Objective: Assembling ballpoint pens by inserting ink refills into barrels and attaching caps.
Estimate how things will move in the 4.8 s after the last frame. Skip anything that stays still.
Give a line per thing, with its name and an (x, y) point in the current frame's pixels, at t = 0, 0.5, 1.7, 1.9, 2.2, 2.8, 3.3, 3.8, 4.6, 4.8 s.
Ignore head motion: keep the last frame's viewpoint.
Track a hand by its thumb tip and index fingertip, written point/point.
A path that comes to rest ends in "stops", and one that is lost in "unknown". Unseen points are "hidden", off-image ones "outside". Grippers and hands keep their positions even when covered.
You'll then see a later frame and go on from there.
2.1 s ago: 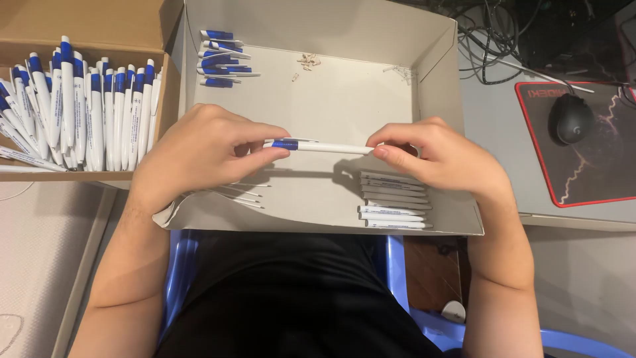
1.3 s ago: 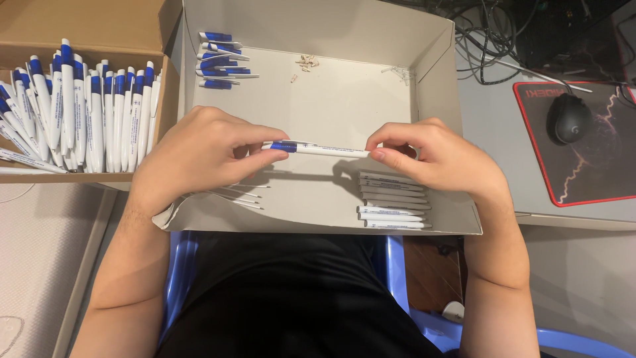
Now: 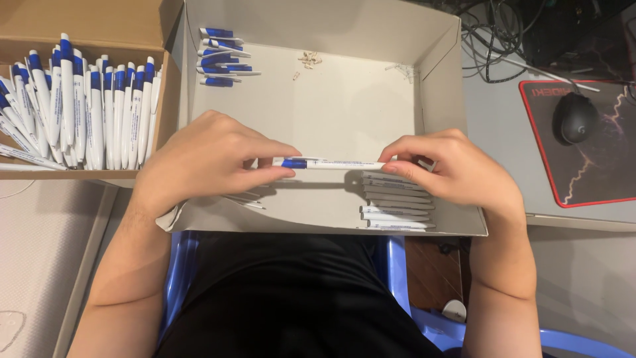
left hand: (287, 174)/(301, 159) (283, 170)/(301, 157) (284, 169)/(300, 156) (285, 168)/(301, 155) (285, 169)/(301, 156) (286, 169)/(301, 155) (285, 168)/(300, 156) (285, 161)/(293, 167) (285, 155)/(280, 169) (287, 172)/(296, 153)
right hand: (389, 164)/(376, 163) (391, 169)/(376, 160) (383, 167)/(376, 178) (387, 171)/(378, 172) (384, 167)/(380, 180) (386, 171)/(377, 172) (385, 170)/(375, 175) (387, 172)/(378, 167) stops

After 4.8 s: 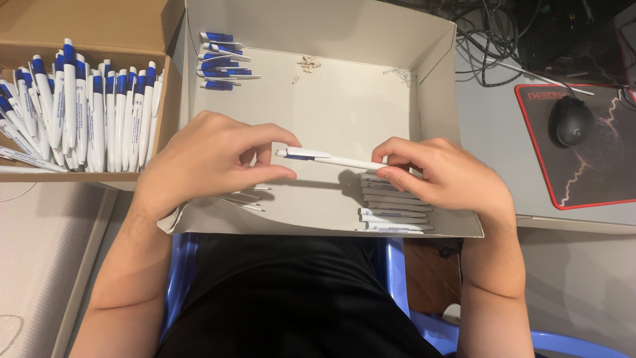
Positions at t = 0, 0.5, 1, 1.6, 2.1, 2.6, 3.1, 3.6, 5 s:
blue pen cap with white clip: (298, 154) (300, 151) (294, 143) (247, 90) (264, 34) (305, 39) (285, 38) (232, 42) (225, 61)
left hand: (287, 173)/(296, 153) (283, 150)/(284, 160) (276, 137)/(263, 166) (230, 86)/(252, 89) (246, 31)/(258, 40) (275, 28)/(273, 37) (263, 31)/(268, 43) (192, 36)/(199, 38) (312, 175)/(314, 176)

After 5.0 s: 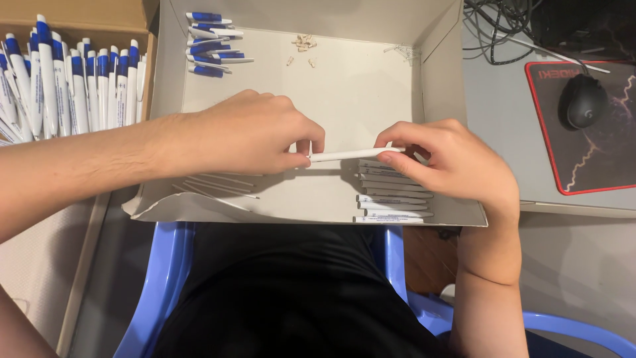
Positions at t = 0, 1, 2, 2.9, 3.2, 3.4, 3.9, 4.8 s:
white pen barrel: (353, 154) (354, 147) (372, 138) (388, 159) stops
thin white ink refill: (308, 158) (287, 130) (253, 132) (260, 148) (277, 156) (279, 158) (256, 156) (222, 176)
small metal spring: hidden hidden (288, 131) (295, 147) (312, 156) (312, 156) hidden hidden
left hand: (305, 159)/(308, 160) (232, 115)/(234, 121) (194, 116)/(197, 124) (207, 137)/(194, 145) (225, 145)/(209, 152) (221, 147)/(213, 156) (179, 146)/(190, 155) (190, 134)/(188, 135)
right hand: (383, 156)/(380, 151) (384, 157)/(380, 153) (397, 146)/(395, 137) (411, 167)/(417, 159) (339, 159)/(340, 138) (321, 155)/(326, 148) (375, 86)/(369, 95) (433, 27)/(453, 43)

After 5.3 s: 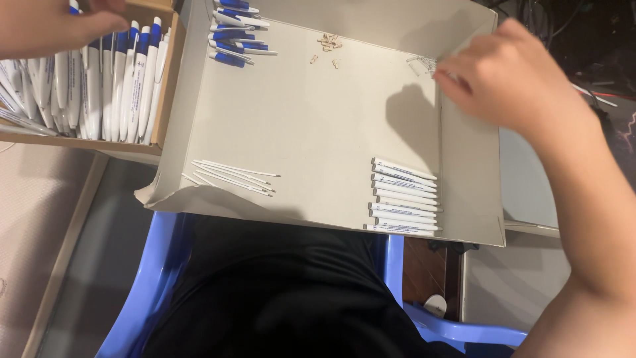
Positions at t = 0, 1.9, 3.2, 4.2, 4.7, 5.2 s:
right hand: (456, 62)/(480, 92) (438, 121)/(432, 113) (412, 166)/(400, 157) (404, 166)/(396, 154) (414, 156)/(405, 164) (416, 156)/(409, 166)

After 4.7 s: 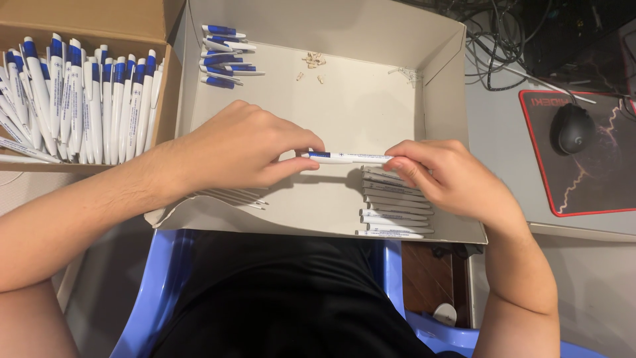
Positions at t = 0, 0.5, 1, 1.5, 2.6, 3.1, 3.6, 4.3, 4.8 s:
left hand: (312, 161)/(317, 157) (313, 161)/(293, 169) (313, 157)/(314, 161) (309, 159)/(315, 155) (308, 160)/(308, 162) stops
right hand: (395, 162)/(389, 171) (397, 162)/(393, 172) (395, 157)/(381, 167) (394, 160)/(383, 166) (396, 163)/(387, 177) (396, 162)/(378, 165) (394, 172)/(379, 159) (397, 161)/(379, 169) (395, 166)/(377, 165)

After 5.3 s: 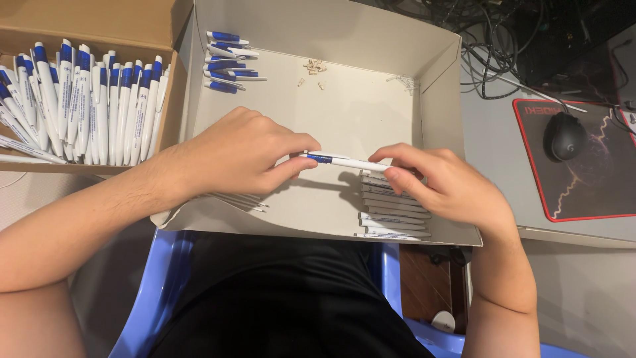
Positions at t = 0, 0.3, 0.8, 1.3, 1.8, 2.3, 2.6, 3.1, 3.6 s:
blue pen cap with white clip: (319, 158) (319, 158) (320, 159) (321, 156) (321, 158) (320, 159) (321, 154) (322, 152) (317, 122)
left hand: (307, 162)/(309, 163) (307, 162)/(308, 164) (307, 162)/(308, 164) (310, 161)/(316, 154) (306, 151)/(300, 168) (307, 149)/(287, 175) (314, 166)/(322, 147) (309, 154)/(307, 157) (300, 134)/(310, 134)

